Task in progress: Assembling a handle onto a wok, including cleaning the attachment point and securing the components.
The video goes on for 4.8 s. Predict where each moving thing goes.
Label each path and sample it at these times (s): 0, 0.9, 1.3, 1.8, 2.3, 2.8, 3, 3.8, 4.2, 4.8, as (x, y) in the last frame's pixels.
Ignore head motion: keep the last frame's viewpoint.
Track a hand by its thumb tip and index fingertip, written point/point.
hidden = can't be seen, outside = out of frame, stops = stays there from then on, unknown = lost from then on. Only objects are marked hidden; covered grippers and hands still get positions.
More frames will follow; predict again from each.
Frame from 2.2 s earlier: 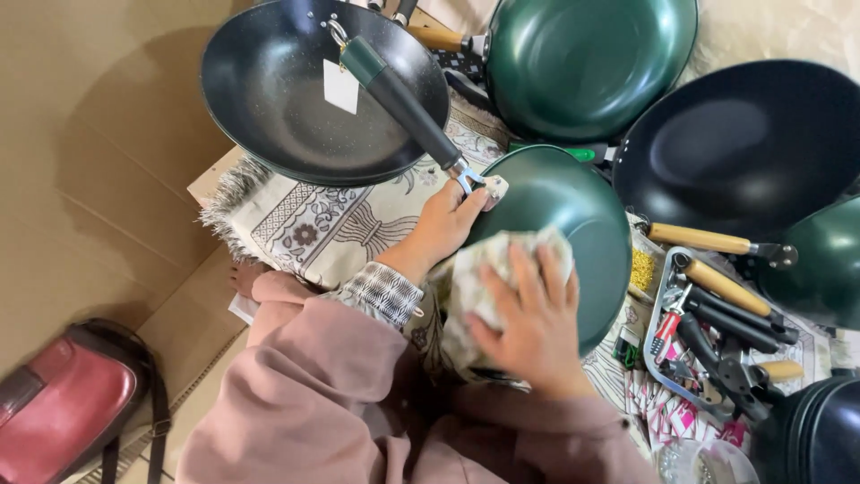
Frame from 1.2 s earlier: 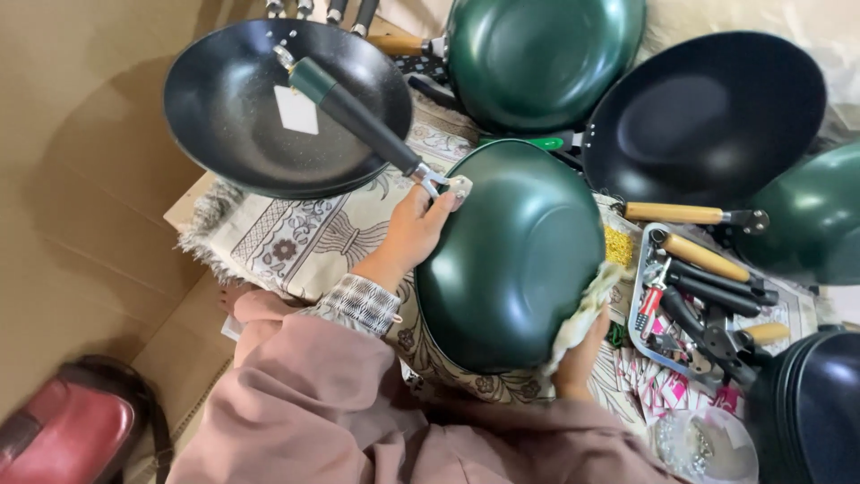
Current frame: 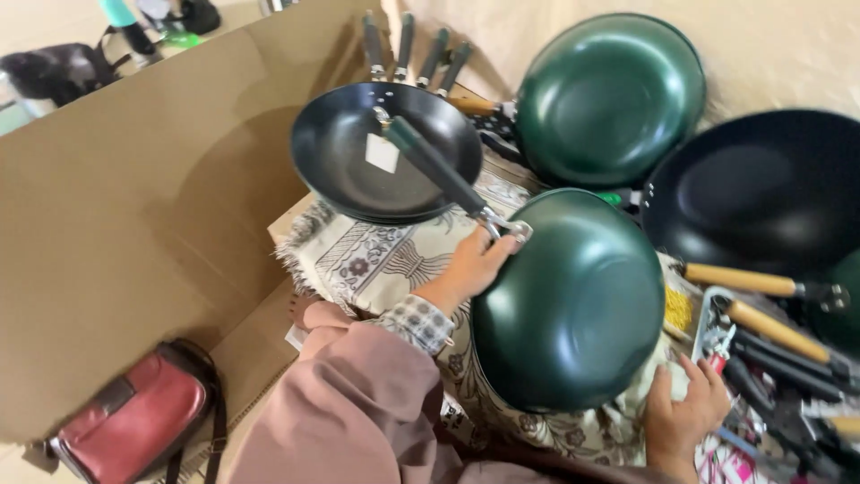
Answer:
green wok with dark handle and white tag: (568, 298) (557, 303) (558, 304) (544, 292) (564, 210) (556, 230) (569, 227) (545, 260) (534, 293) (566, 300)
stained off-white cloth: (664, 383) (656, 395) (686, 373) (493, 212) (414, 184) (446, 206) (444, 203) (445, 213) (482, 244) (656, 423)
left hand: (514, 238)/(515, 230) (503, 234)/(503, 248) (507, 238)/(505, 252) (514, 231)/(503, 244) (518, 235)/(505, 246) (519, 240)/(505, 249) (530, 249)/(512, 253) (505, 229)/(494, 228) (505, 230)/(491, 224) (515, 232)/(501, 231)
right hand: (665, 369)/(685, 358) (639, 433)/(661, 391) (707, 397)/(717, 381) (519, 191)/(499, 176) (394, 148)/(390, 82) (438, 196)/(441, 136) (433, 185)/(430, 122) (451, 208)/(451, 149) (511, 259)/(494, 209) (663, 427)/(684, 381)

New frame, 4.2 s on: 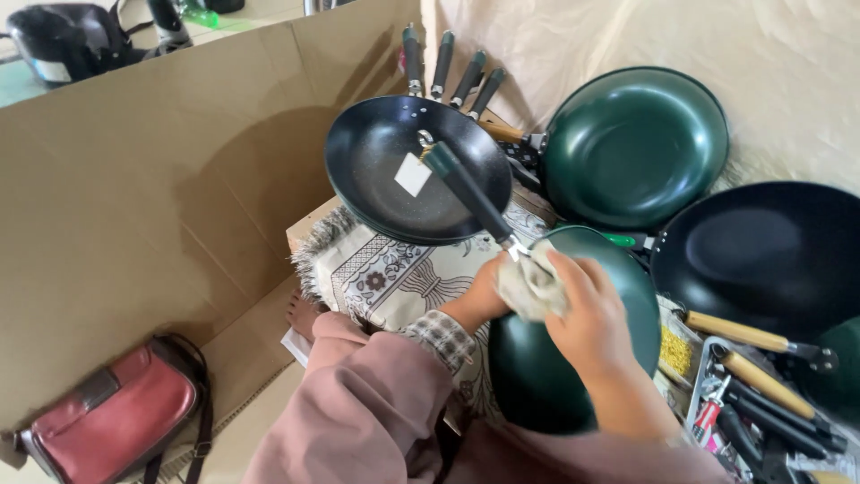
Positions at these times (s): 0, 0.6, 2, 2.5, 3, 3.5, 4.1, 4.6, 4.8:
green wok with dark handle and white tag: (564, 333) (580, 340) (637, 356) (640, 376) (610, 328) (546, 198) (463, 151) (440, 173) (435, 174)
stained off-white cloth: (531, 285) (646, 466) (657, 468) stops
left hand: (542, 267)/(524, 258) (555, 272)/(536, 266) (568, 289)/(562, 245) (579, 303)/(557, 246) (489, 297)/(472, 243) (445, 245)/(415, 202) (376, 198)/(347, 150) (361, 205)/(339, 164) (357, 203)/(335, 162)
right hand: (554, 301)/(549, 252) (670, 476)/(693, 432) outside/(740, 424) unknown

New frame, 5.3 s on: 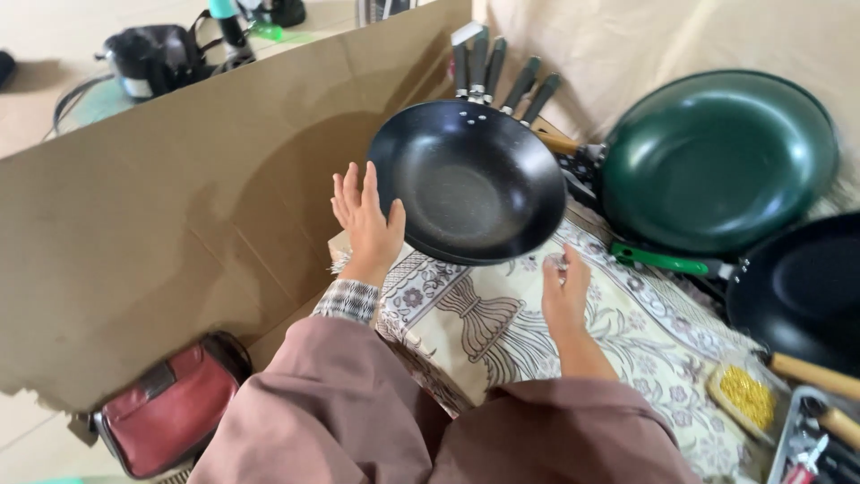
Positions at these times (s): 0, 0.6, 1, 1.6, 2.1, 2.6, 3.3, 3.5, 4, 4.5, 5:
handleless wok, speckled black inside and green outside: hidden outside outside outside outside outside outside outside (703, 428) (651, 409) (659, 407)
left hand: (398, 206)/(370, 165) (657, 482)/(694, 467) outside outside outside outside outside outside/(820, 436) (595, 396)/(590, 338) (555, 385)/(548, 328) (551, 369)/(548, 322)
right hand: (549, 262)/(567, 247) outside outside outside outside outside outside outside outside outside outside

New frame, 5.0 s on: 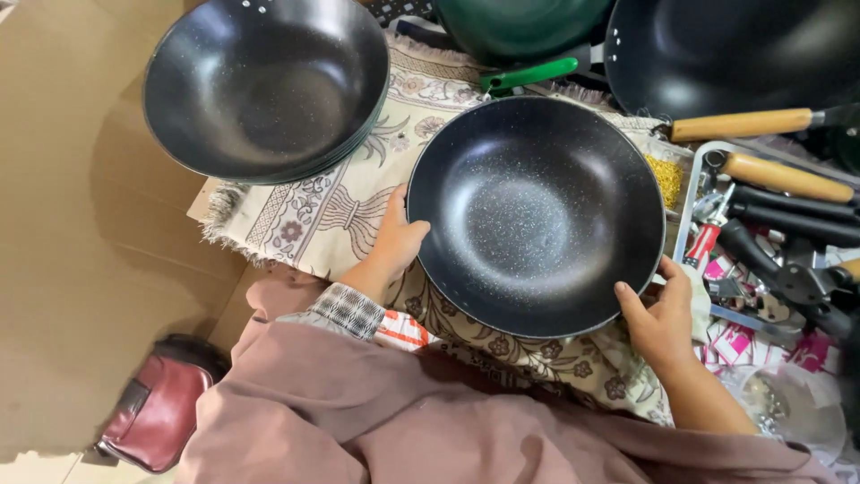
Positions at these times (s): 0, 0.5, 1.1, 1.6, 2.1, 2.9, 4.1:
handleless wok, speckled black inside and green outside: (535, 216) (537, 218) (537, 224) (538, 226) (538, 225) (544, 227) (555, 194)
left hand: (425, 227)/(412, 183) (470, 264)/(489, 252) (476, 336)/(475, 316) (480, 339)/(465, 327) (484, 341)/(478, 326) (439, 219)/(399, 180) (446, 260)/(433, 210)
right hand: (622, 284)/(659, 256) (614, 302)/(638, 267) (597, 329)/(597, 319) (601, 330)/(600, 316) (578, 347)/(576, 330) (598, 344)/(581, 336) (594, 330)/(590, 309)

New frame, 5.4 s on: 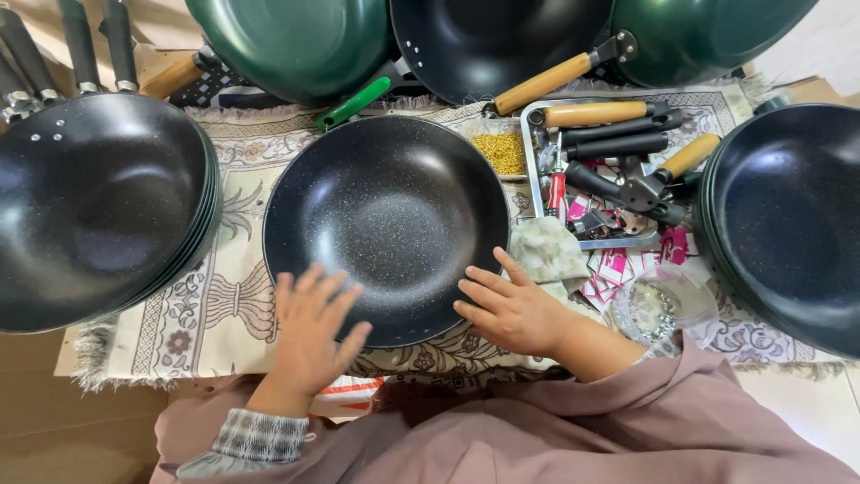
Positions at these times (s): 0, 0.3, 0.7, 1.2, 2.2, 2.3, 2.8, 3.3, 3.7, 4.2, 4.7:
stained off-white cloth: (547, 255) (547, 255) (547, 255) (525, 267) (512, 285) (512, 285) (511, 282) (520, 275) (510, 263) stops
left hand: (368, 323)/(359, 288) (421, 361)/(425, 330) (425, 346)/(437, 327) (430, 344)/(439, 324) (429, 344)/(439, 323) (428, 345)/(439, 323) (432, 349)/(437, 323) (406, 352)/(403, 311) (371, 374)/(366, 338) (407, 367)/(403, 350) (418, 369)/(441, 346)
right hand: (467, 324)/(457, 304) (479, 315)/(474, 296) (573, 253)/(570, 231) (536, 287)/(529, 258) (525, 315)/(499, 281) (525, 313)/(497, 281) (526, 303)/(504, 293) (528, 309)/(522, 279) (502, 304)/(499, 283) (507, 310)/(497, 290) (514, 287)/(506, 269)

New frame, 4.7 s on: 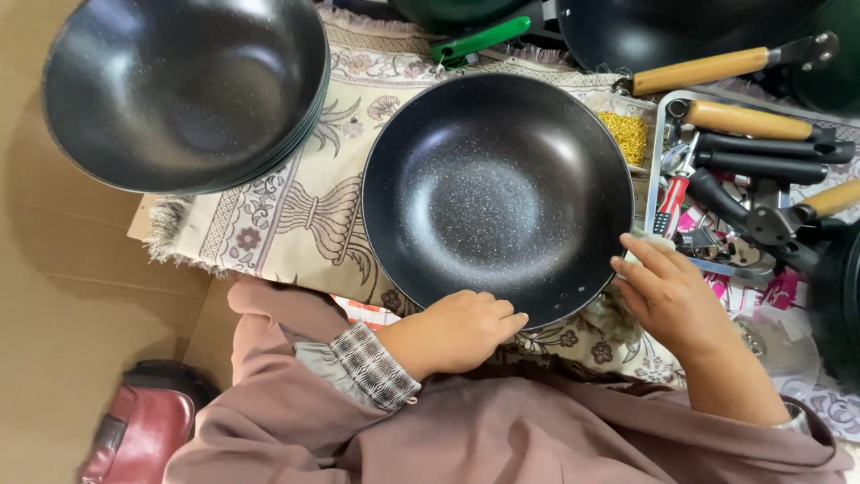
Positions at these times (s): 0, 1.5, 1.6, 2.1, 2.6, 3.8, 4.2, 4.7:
handleless wok, speckled black inside and green outside: (497, 202) (477, 209) (478, 210) (478, 211) (476, 213) (540, 151) (578, 141) (496, 224)
left hand: (494, 333)/(522, 318) (528, 341)/(547, 316) (529, 340)/(546, 317) (527, 340)/(548, 316) (526, 339)/(548, 313) (527, 329)/(532, 287) (542, 331)/(567, 312) (593, 341)/(612, 314)
right hand: (617, 281)/(616, 261) (607, 285)/(609, 243) (607, 285)/(609, 244) (608, 286)/(610, 242) (607, 272)/(621, 226) (634, 232)/(652, 194) (703, 219)/(754, 163) (619, 331)/(640, 251)

